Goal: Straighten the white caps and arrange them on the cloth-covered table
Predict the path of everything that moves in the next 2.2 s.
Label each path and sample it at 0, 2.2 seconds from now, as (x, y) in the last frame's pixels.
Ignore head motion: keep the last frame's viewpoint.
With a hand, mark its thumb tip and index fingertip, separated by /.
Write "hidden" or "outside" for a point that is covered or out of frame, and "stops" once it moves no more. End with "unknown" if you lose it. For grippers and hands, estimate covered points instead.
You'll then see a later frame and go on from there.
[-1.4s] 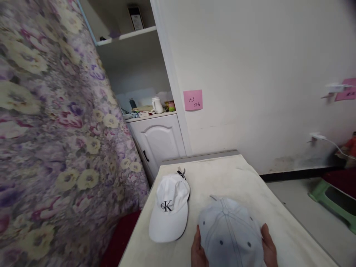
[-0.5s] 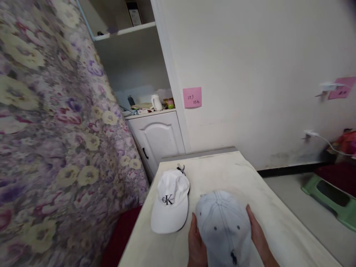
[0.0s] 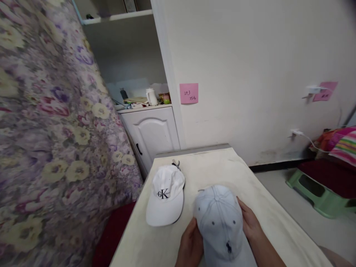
left hand: (198, 219)/(204, 211) (189, 225)/(190, 211)
right hand: (236, 196)/(229, 198) (239, 207)/(230, 192)

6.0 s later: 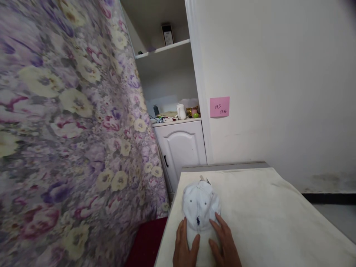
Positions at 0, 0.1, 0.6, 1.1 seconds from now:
left hand: (193, 235)/(185, 221) (192, 234)/(185, 221) (194, 247)/(186, 228) (195, 244)/(186, 227)
right hand: (213, 239)/(210, 222) (213, 238)/(211, 222) (217, 242)/(217, 226) (220, 246)/(218, 230)

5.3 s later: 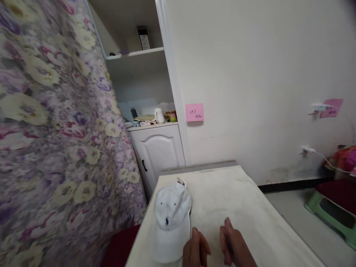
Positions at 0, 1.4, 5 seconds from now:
pale blue-white cap with small dark logo: (172, 218) (172, 218) (238, 249)
right hand: (223, 221)/(223, 253) (233, 197)/(230, 229) (261, 237)/(242, 242)

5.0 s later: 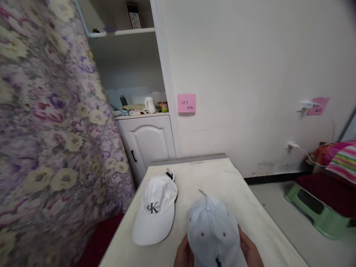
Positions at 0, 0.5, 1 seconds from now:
pale blue-white cap with small dark logo: (215, 234) (219, 237) outside
left hand: (195, 229)/(202, 224) (184, 221)/(189, 211) (181, 249)/(191, 242)
right hand: (237, 223)/(220, 228) (247, 217)/(229, 212) unknown

